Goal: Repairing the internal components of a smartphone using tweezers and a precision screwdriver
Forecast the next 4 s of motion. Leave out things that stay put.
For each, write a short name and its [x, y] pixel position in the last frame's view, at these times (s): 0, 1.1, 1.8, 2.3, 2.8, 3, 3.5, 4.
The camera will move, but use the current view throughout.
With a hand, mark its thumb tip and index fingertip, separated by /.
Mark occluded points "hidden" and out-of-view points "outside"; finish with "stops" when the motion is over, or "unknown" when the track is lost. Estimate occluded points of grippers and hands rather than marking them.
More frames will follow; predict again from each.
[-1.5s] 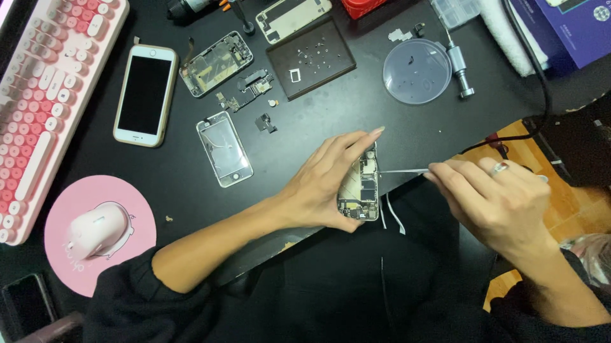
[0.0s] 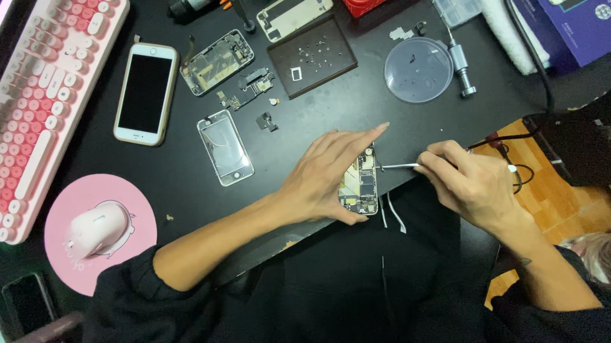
opened smartphone chassis: [360, 183] [351, 175] stops
metal tweezers: [415, 167] [429, 131] [477, 98] stops
small SIM tray: hidden hidden hidden hidden hidden [373, 173] [379, 174] [385, 186]
left hand: [366, 222]/[380, 131] [362, 222]/[360, 137] [361, 220]/[358, 146] stops
right hand: [418, 165]/[424, 158] [439, 130]/[442, 126] [489, 96]/[459, 92] [377, 182]/[380, 168] [365, 177]/[374, 167] [370, 175]/[378, 168] [383, 182]/[381, 160] [398, 197]/[389, 192]

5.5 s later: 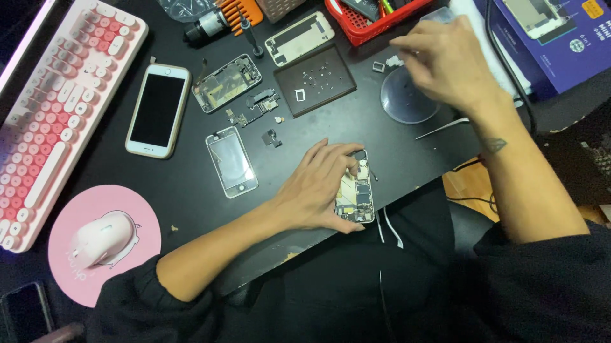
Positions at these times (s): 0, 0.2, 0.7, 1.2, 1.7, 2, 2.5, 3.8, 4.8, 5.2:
opened smartphone chassis: [355, 189] [355, 188] [350, 194] [359, 216] [357, 186] [358, 184] [368, 185] [385, 234] stops
precision screwdriver: hidden hidden [449, 83] [460, 71] [423, 176] [421, 188] [454, 193] [501, 206] [499, 206] [496, 205]
left hand: [364, 232]/[352, 177] [365, 231]/[351, 177] [355, 241]/[337, 179] [361, 265]/[336, 206] [375, 221]/[352, 162] [385, 224]/[351, 168] [384, 229]/[347, 164] [383, 248]/[383, 207] stops
right hand: [403, 54]/[390, 44] [440, 50]/[440, 48] [459, 94]/[459, 85] [469, 83]/[472, 79] [385, 194]/[418, 197] [378, 207]/[414, 209] [406, 200]/[439, 213] [442, 219]/[477, 228] stops

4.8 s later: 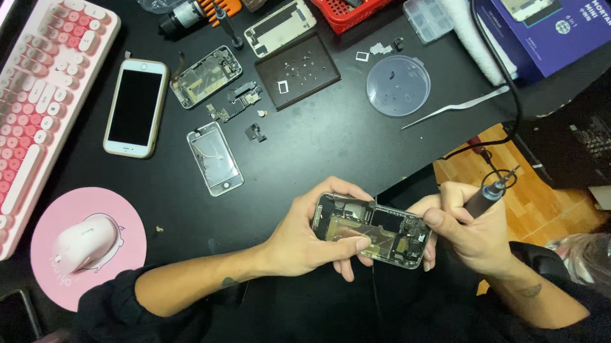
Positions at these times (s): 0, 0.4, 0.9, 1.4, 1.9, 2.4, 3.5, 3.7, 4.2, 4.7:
opened smartphone chassis: [370, 231] [370, 230] [369, 228] [366, 218] [361, 195] [349, 175] [340, 172] [339, 172] stops
precision screwdriver: [485, 197] [481, 196] [480, 194] [474, 187] [440, 169] [427, 153] [398, 180] stops
left hand: [367, 244]/[368, 203] [366, 242]/[367, 202] [366, 241]/[366, 200] [363, 230]/[364, 191] [354, 189]/[352, 166] [340, 165]/[346, 149] [329, 173]/[365, 179] [327, 173]/[357, 180] [320, 169]/[352, 171] [317, 182]/[324, 146]
right hand: [428, 212]/[463, 221] [426, 209]/[461, 220] [425, 208]/[457, 219] [421, 197]/[453, 212] [390, 175]/[427, 196] [386, 156]/[417, 178] [363, 186]/[389, 188] stops

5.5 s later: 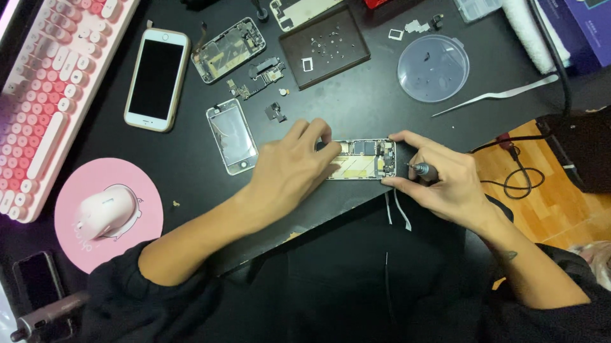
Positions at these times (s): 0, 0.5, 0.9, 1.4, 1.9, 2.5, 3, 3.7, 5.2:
opened smartphone chassis: [359, 159] [358, 159] [358, 159] [360, 159] [358, 161] [357, 161] [369, 160] [371, 163] [365, 167]
precision screwdriver: [426, 171] [426, 171] [426, 172] [427, 172] [427, 169] [428, 167] [427, 166] [425, 169] [441, 161]
left hand: [333, 163]/[332, 152] [347, 169]/[335, 145] [355, 186]/[336, 145] [343, 185]/[336, 143] [346, 188]/[334, 141] [344, 171]/[335, 140] [348, 150]/[358, 141] [350, 155]/[349, 148] [364, 152]/[353, 149]
right hand: [385, 173]/[417, 180] [386, 174]/[416, 181] [385, 173]/[416, 182] [387, 174]/[415, 180] [385, 174]/[415, 181] [385, 176]/[420, 180] [384, 174]/[421, 180] [387, 176]/[419, 179] [398, 153]/[437, 177]

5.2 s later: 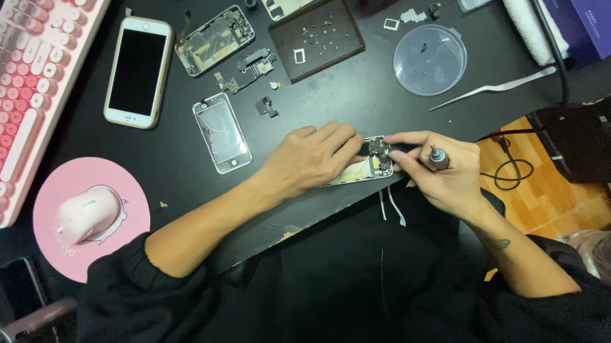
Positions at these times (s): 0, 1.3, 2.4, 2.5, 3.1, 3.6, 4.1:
opened smartphone chassis: [361, 166] [357, 169] [362, 163] [359, 161] [345, 158] [337, 159] [337, 159]
precision screwdriver: [438, 158] [437, 159] [434, 162] [434, 161] [426, 159] [440, 154] [411, 148]
phone logic board: [372, 148] [373, 154] [369, 141] [366, 136] [349, 119] [344, 121] [333, 131]
left hand: [360, 150]/[348, 146] [366, 155]/[364, 142] [360, 145]/[366, 130] [358, 145]/[363, 127] [347, 116]/[354, 108] [344, 118]/[345, 121] [333, 138]/[334, 135]
right hand: [394, 150]/[434, 175] [394, 152]/[432, 175] [389, 171]/[432, 181] [389, 170]/[433, 179] [382, 174]/[429, 179] [397, 145]/[426, 168] [395, 157]/[415, 143]

